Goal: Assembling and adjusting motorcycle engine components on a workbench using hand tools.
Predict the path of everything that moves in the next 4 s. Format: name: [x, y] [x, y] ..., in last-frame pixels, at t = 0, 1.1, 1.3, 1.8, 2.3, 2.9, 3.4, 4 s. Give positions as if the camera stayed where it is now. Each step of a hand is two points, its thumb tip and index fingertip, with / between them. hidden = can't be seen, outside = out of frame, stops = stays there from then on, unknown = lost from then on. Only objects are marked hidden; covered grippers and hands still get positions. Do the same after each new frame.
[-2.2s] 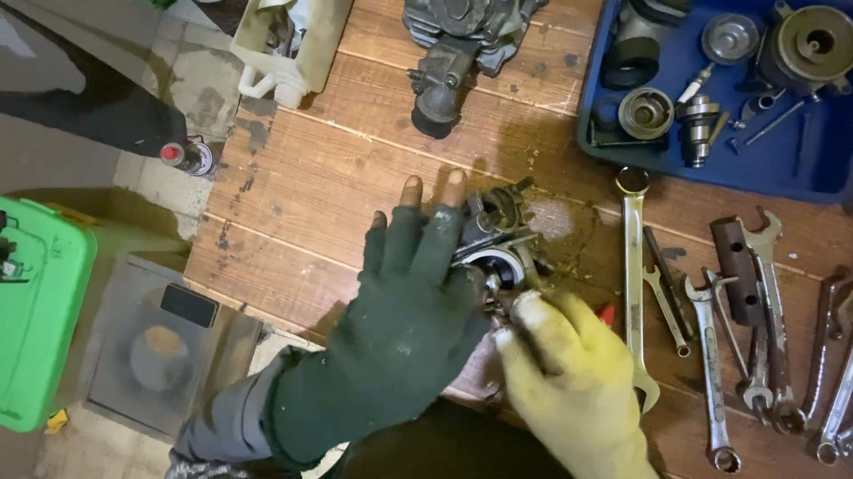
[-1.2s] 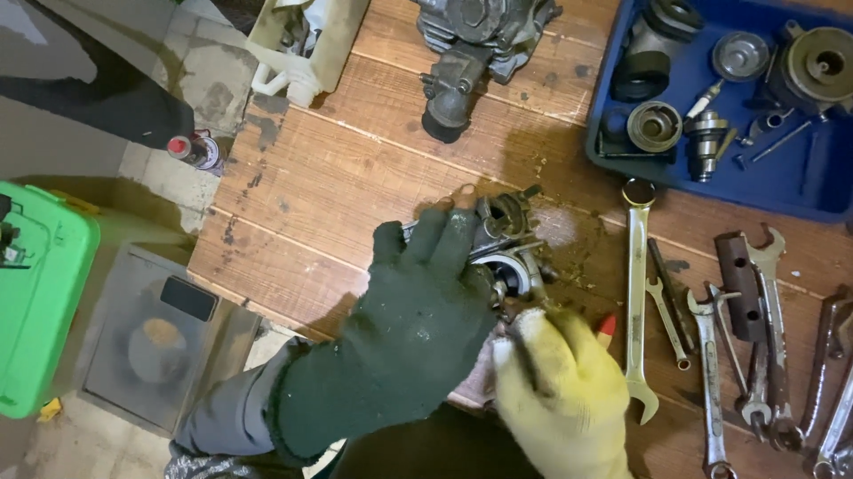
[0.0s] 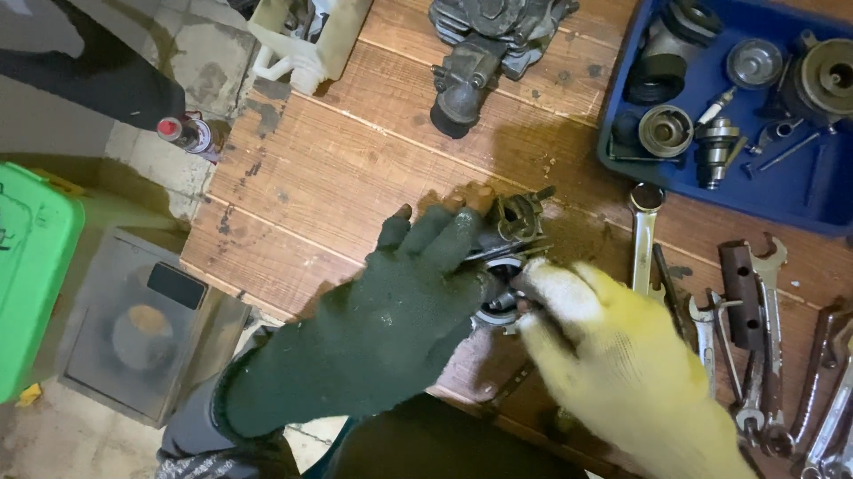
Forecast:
finned metal cylinder head: [504, 258] [503, 264] [499, 260] [493, 263] [489, 260] [483, 259] [479, 260] [486, 260]
left hand: [472, 314]/[492, 279] [515, 289]/[517, 222] [487, 293]/[479, 262] [478, 293]/[486, 282] [481, 301]/[490, 269] [472, 304]/[474, 285] [467, 306]/[486, 284] [467, 308]/[479, 293]
right hand: [531, 319]/[528, 271] [535, 300]/[526, 268] [536, 298]/[519, 268] [528, 309]/[516, 267] [536, 310]/[504, 275] [538, 294]/[508, 266] [523, 314]/[518, 268] [543, 294]/[517, 267]

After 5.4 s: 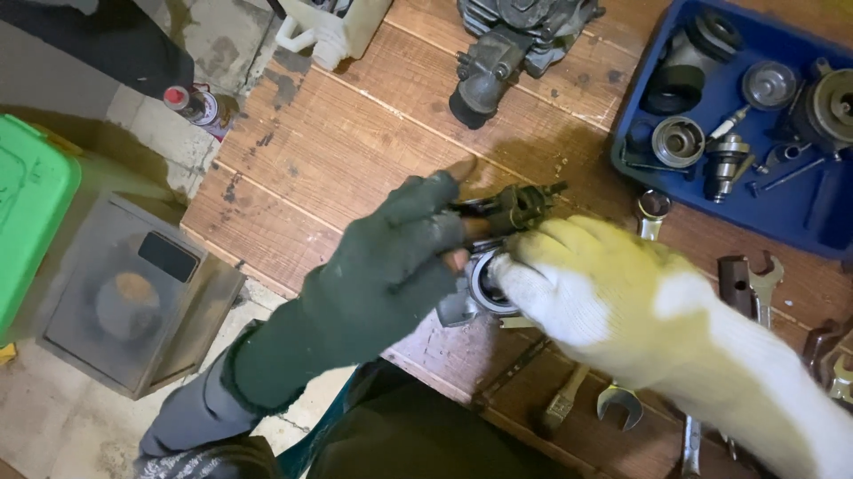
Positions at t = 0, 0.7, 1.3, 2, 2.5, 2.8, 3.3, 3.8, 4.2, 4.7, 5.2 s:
finned metal cylinder head: [489, 253] [486, 257] [507, 259] [530, 251] [562, 244] [561, 233] [555, 228] [567, 224] [581, 225] [540, 243] [572, 226]
left hand: [465, 260]/[486, 224] [461, 248]/[483, 215] [480, 248]/[506, 212] [520, 185]/[539, 132] [774, 125]/[781, 124] [776, 154]/[803, 161] [806, 113]/[762, 109] [815, 145]/[808, 137] [808, 164]/[836, 185] [826, 80]/outside outside
right hand: [520, 284]/[508, 266] [533, 271]/[525, 273] [548, 286]/[541, 260] [541, 290]/[549, 256] [563, 260]/[594, 228] [562, 269]/[580, 222] [549, 268]/[592, 196] [565, 260]/[605, 192] [591, 256]/[587, 210] [522, 283]/[553, 224] [540, 268]/[558, 228]

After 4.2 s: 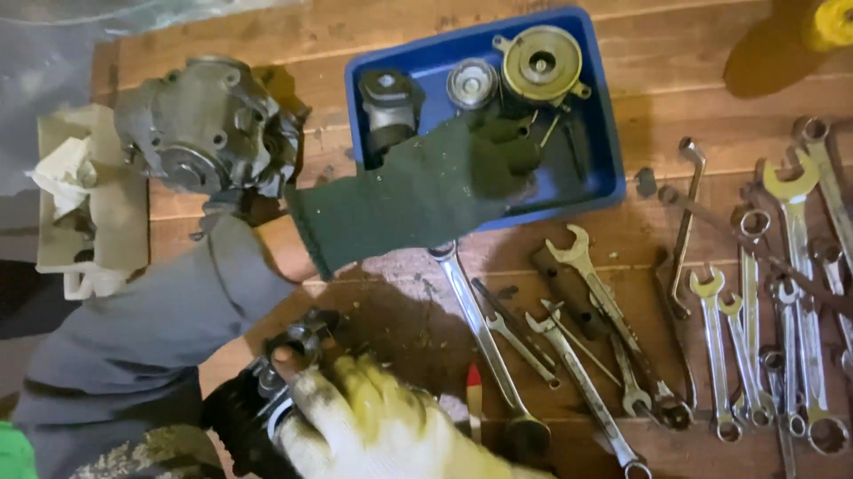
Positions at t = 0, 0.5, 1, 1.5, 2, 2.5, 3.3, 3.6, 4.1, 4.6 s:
finned metal cylinder head: [264, 399] [263, 418] [295, 375] [299, 374] [296, 386] [276, 403] [307, 378] [292, 389] stops
round metal cover with bolt ears: [541, 64] [541, 64] [541, 64] [541, 64] [541, 64] [541, 64] [559, 62] [479, 68] [473, 68] [471, 69]
left hand: [499, 166]/[520, 180] [469, 88]/[498, 48] [520, 60]/[567, 15] [538, 76]/[552, 31] [508, 206]/[517, 203] [541, 226]/[541, 225] [572, 103]/[568, 66] [489, 97]/[485, 78] [504, 128]/[511, 103] [517, 136]/[494, 123]
right hand: [289, 421]/[274, 374] [264, 466]/[260, 397] [273, 442]/[272, 395] [273, 452]/[267, 385] [276, 477]/[275, 432] outside/[268, 444] [272, 468]/[260, 404] [270, 458]/[257, 402] [268, 470]/[251, 398] [269, 469]/[252, 401]

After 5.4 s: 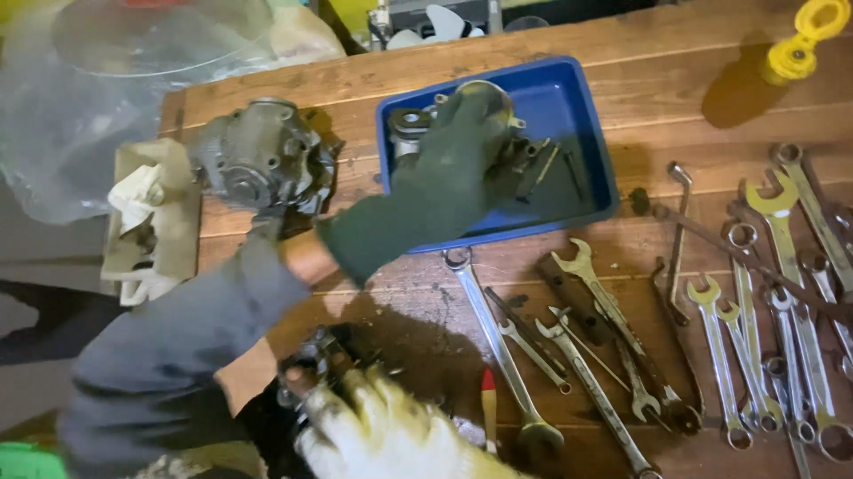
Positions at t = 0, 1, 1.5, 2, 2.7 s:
finned metal cylinder head: [296, 397] [333, 397] stops
short metal rocker shaft pin: hidden [147, 436] [126, 439] [149, 409] [155, 405]
left hand: [504, 174]/[511, 125] [139, 458]/[163, 386] [120, 451]/[140, 401] [176, 410]/[154, 399] [181, 406]/[160, 392]
right hand: [302, 442]/[296, 387] [377, 425]/[349, 387] [382, 423]/[359, 383] [383, 420]/[354, 385] [380, 420]/[352, 386]

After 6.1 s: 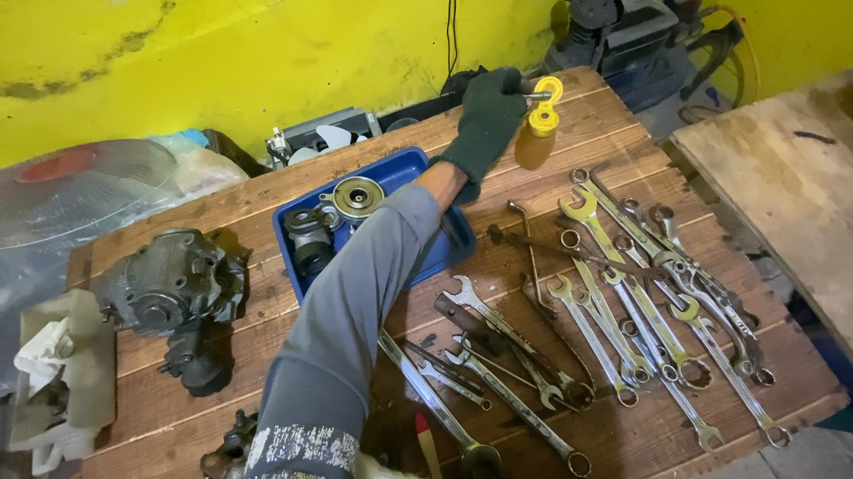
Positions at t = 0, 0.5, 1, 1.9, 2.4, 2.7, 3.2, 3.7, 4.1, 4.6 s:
finned metal cylinder head: hidden outside outside outside outside [293, 463] [289, 463] [296, 459] [295, 457] [279, 473]
short metal rocker shaft pin: [537, 96] [507, 95] [367, 152] outside outside outside outside outside outside outside
left hand: [525, 96]/[526, 100] [509, 104]/[509, 105] [277, 180]/[286, 180] outside outside outside outside outside outside outside

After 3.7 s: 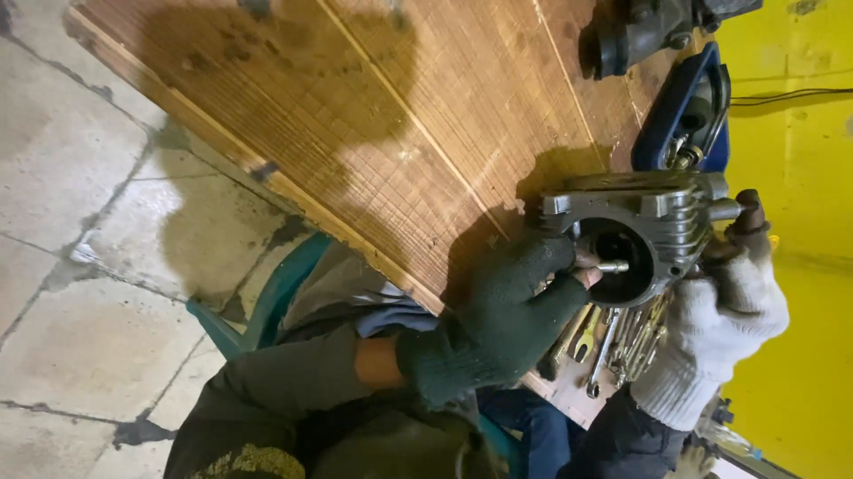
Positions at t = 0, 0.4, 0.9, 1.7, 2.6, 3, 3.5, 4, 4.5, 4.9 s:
finned metal cylinder head: [632, 236] [632, 233] [632, 232] [638, 230] [664, 233] [671, 237] [694, 240] [695, 240] [704, 250] [730, 259]
short metal rocker shaft pin: [610, 267] [600, 261] [588, 250] [591, 248] [642, 292] [663, 315] [653, 324] [713, 230] [753, 168] [750, 190]
left hand: [589, 278]/[592, 259] [582, 270]/[584, 258] [573, 259]/[574, 248] [576, 250]/[581, 243] [616, 294]/[595, 303] [647, 312]/[651, 299] [638, 318]/[636, 317] outside [752, 172]/[739, 163] [754, 183]/[736, 192]
right hand: [707, 271]/[699, 257] [702, 262]/[695, 262] [696, 260]/[694, 265] [705, 247]/[712, 222] [716, 270]/[763, 247] [715, 269]/[749, 242] [723, 279]/[782, 254] [713, 271]/[715, 251] [701, 290]/[703, 257] [723, 280]/[729, 256]

